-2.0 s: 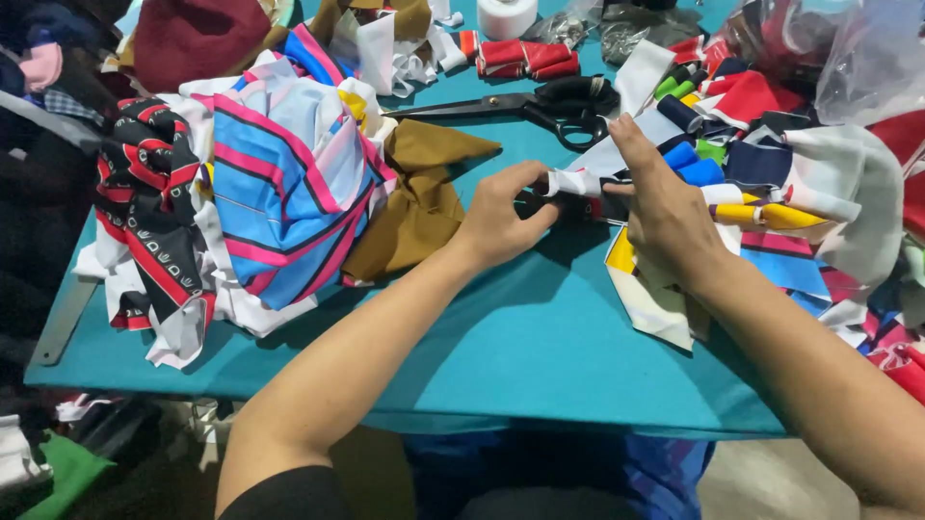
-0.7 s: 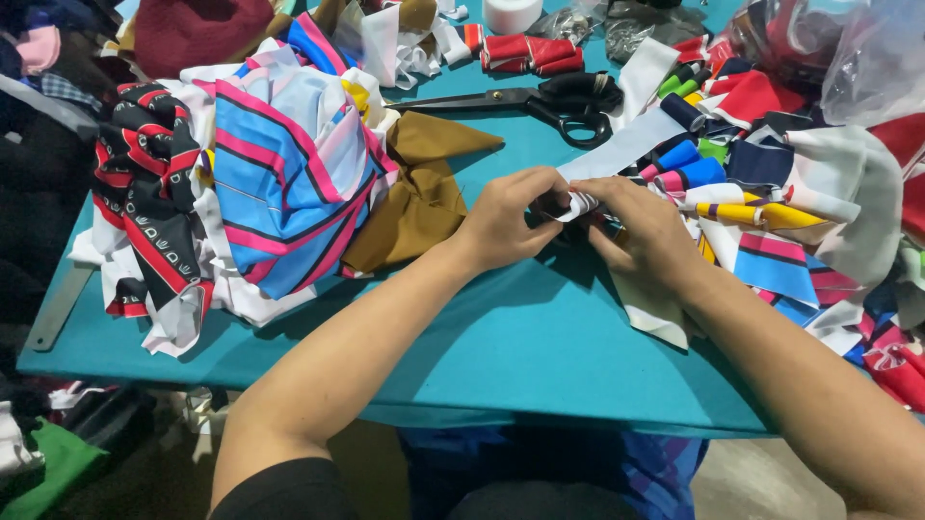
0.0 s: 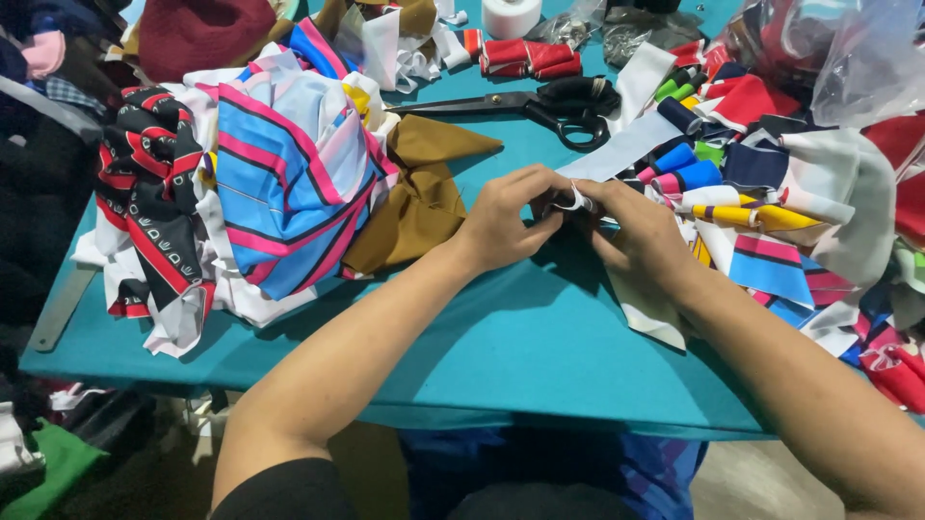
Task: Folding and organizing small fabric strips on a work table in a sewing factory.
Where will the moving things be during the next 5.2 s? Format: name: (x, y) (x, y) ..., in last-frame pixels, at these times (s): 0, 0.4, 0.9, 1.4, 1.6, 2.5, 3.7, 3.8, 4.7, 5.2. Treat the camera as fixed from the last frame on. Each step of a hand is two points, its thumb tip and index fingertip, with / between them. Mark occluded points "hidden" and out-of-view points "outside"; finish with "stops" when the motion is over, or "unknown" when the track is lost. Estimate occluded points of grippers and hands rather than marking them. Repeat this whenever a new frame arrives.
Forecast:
black, red and white patterned fabric strip: (574, 205) (574, 202) (584, 185) (585, 212) (559, 250) (547, 260) stops
heap of multicolored fabric strips: (749, 196) (749, 196) (749, 196) (749, 196) (749, 196) (735, 197) (730, 182) stops
left hand: (563, 205)/(570, 194) (564, 212)/(578, 175) (546, 191)/(563, 182) (568, 223)/(571, 151) (565, 220)/(577, 210) (569, 237)/(570, 234) stops
right hand: (585, 228)/(571, 186) (604, 199)/(582, 182) (679, 158)/(651, 150) (666, 172)/(652, 155) (615, 199)/(610, 161) (716, 182)/(702, 167) (679, 208)/(658, 186) (684, 211)/(680, 185) (665, 174)/(675, 172) (621, 186)/(604, 133)

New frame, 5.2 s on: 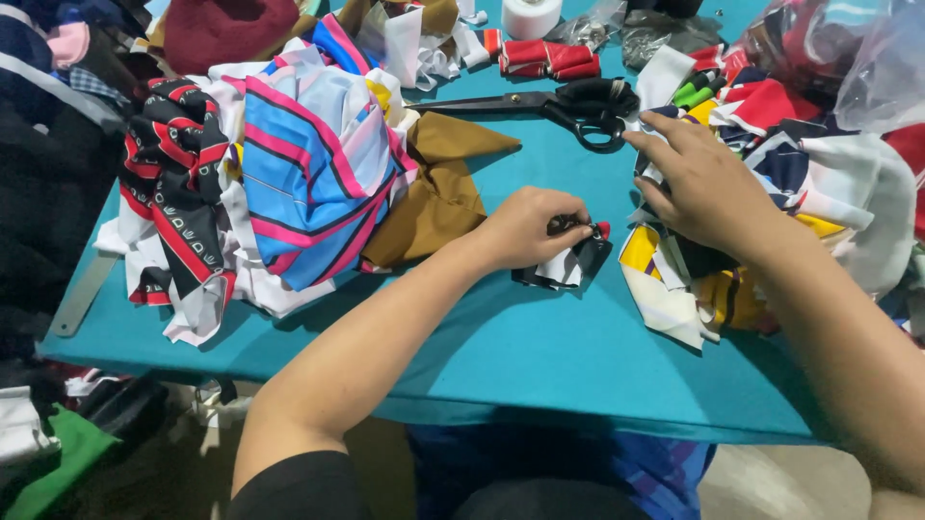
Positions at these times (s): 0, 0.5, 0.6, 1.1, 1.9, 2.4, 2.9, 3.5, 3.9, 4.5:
black, red and white patterned fabric strip: (567, 259) (568, 250) (569, 247) (568, 246) (568, 242) (568, 242) (569, 241) (585, 223) (652, 215) (615, 244)
left hand: (589, 232)/(587, 232) (588, 216)/(588, 218) (589, 208)/(591, 210) (591, 202)/(584, 208) (591, 196)/(588, 208) (592, 197)/(591, 208) (590, 195)/(590, 204) (605, 231)/(596, 193) (587, 209)/(595, 211) (606, 235)/(617, 236)
right hand: (641, 188)/(625, 135) (695, 200)/(675, 153) (654, 207)/(629, 164) (608, 204)/(604, 180) (592, 229)/(588, 185) (591, 231)/(586, 190) (599, 219)/(587, 190) (616, 202)/(605, 178) (729, 161)/(703, 135) (662, 226)/(640, 183)

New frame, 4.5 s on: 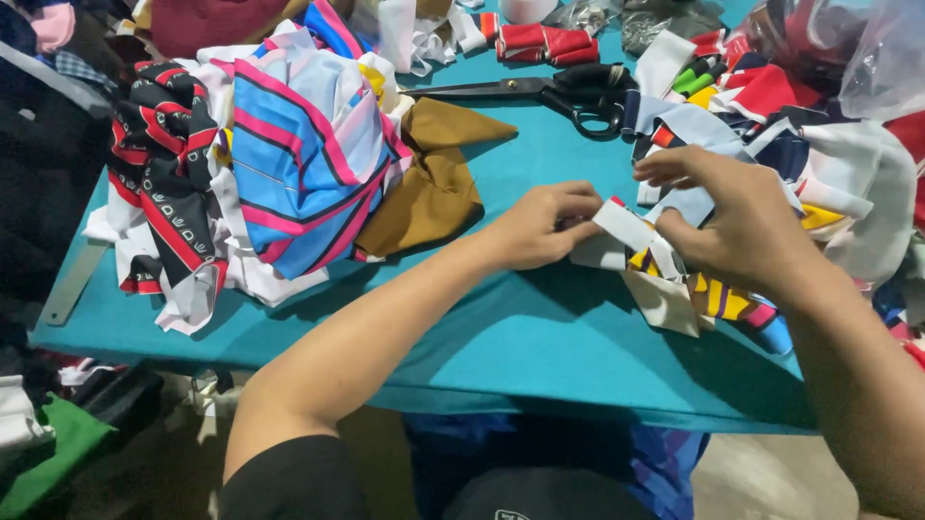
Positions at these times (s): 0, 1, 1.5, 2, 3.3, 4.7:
black, red and white patterned fabric strip: (613, 234) (573, 222) (598, 195) (586, 181) (593, 199) (592, 202)
left hand: (603, 224)/(615, 226) (587, 198)/(602, 171) (582, 207)/(586, 196) (530, 164)/(547, 147) (573, 177)/(577, 185) (597, 179)/(604, 177)
right hand: (660, 215)/(638, 171) (629, 201)/(601, 138) (639, 181)/(626, 172) (644, 192)/(630, 178) (665, 160)/(679, 177) (592, 211)/(592, 188)

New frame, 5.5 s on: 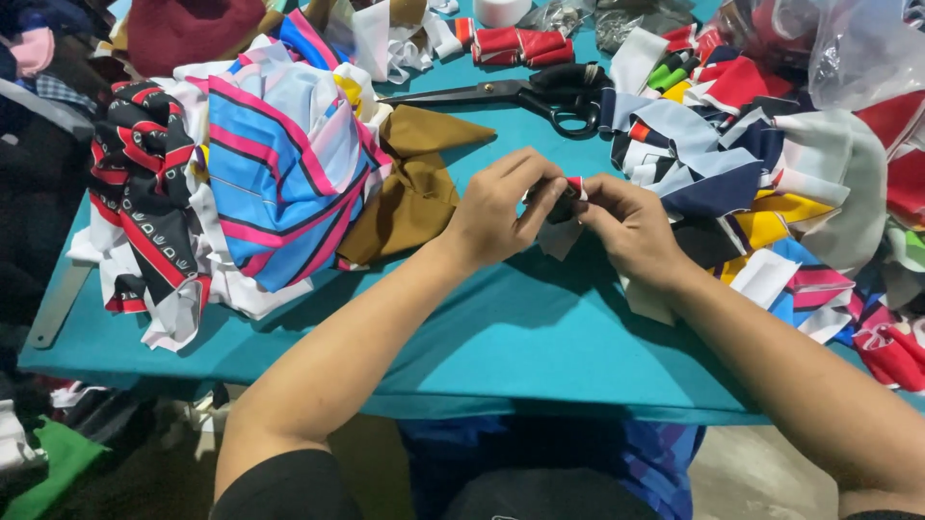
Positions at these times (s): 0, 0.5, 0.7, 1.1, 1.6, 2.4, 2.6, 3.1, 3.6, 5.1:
black, red and white patterned fabric strip: (562, 208) (576, 201) (589, 200) (641, 154) (574, 147) (575, 219) (579, 215) (609, 182) (579, 130) (512, 216)
left hand: (563, 180)/(562, 185) (584, 201)/(578, 181) (586, 181)/(585, 180) (666, 139)/(661, 147) (573, 78)/(550, 62) (606, 174)/(600, 183) (591, 176)/(591, 173) (623, 156)/(627, 142) (575, 37)/(537, 72) (463, 190)/(459, 180)
right hand: (573, 207)/(563, 206) (575, 203)/(570, 193) (588, 209)/(575, 193) (598, 188)/(592, 182) (603, 211)/(582, 184) (596, 200)/(578, 181) (586, 208)/(575, 178) (582, 211)/(570, 211) (606, 231)/(586, 217) (629, 259)/(599, 226)

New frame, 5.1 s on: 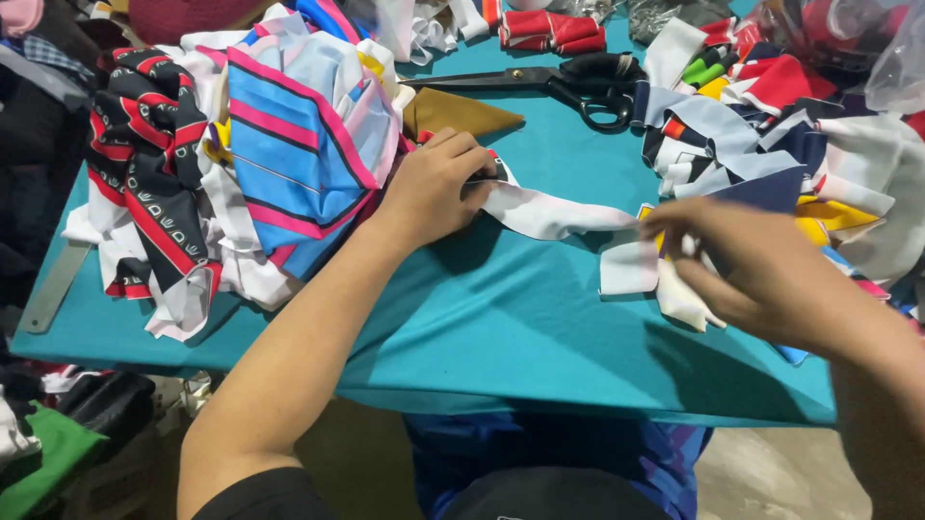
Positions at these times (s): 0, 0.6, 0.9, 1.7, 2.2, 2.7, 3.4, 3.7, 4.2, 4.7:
black, red and white patterned fabric strip: (542, 212) (550, 216) (561, 208) (545, 175) (537, 164) (537, 156) (564, 179) (556, 181) (515, 188) (527, 189)
left hand: (492, 183)/(488, 172) (513, 196)/(512, 188) (513, 206)/(521, 194) (458, 129)/(462, 118) (437, 118)/(445, 112) (435, 115)/(440, 109) (470, 138)/(475, 122) (514, 146)/(508, 150) (632, 149)/(632, 157) (648, 200)/(655, 162)
right hand: (673, 264)/(642, 228) (732, 235)/(722, 153) (663, 258)/(658, 205) (651, 237)/(633, 202) (650, 177)/(640, 181) (631, 211)/(621, 205) (684, 153)/(676, 149) (649, 174)/(651, 169) (646, 179)/(647, 177) (644, 179)/(642, 176)

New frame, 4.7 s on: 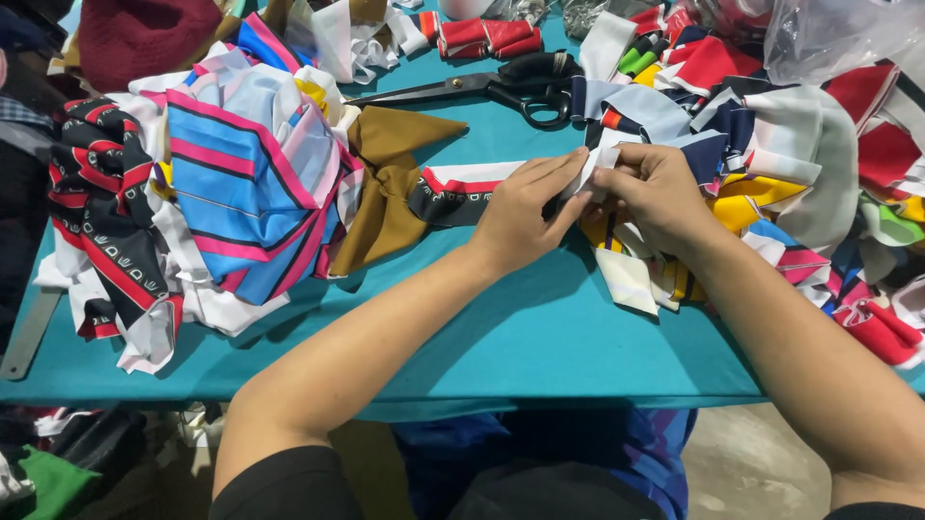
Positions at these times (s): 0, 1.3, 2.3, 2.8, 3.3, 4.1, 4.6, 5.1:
black, red and white patterned fabric strip: (474, 194) (471, 193) (467, 191) (585, 195) (580, 250) (590, 240) (621, 225) (547, 249)
left hand: (589, 193)/(590, 155) (574, 178)/(579, 127) (593, 208)/(591, 175) (490, 216)/(483, 222) (460, 243)/(459, 250) (473, 255)/(462, 261) (522, 253)/(513, 238) (505, 215)/(498, 211)
right hand: (584, 172)/(585, 169) (583, 188)/(575, 178) (587, 168)/(579, 180) (722, 137)/(704, 155) (718, 227)/(724, 247) (721, 199)/(712, 214) (730, 162)/(744, 200) (580, 205)/(609, 227)

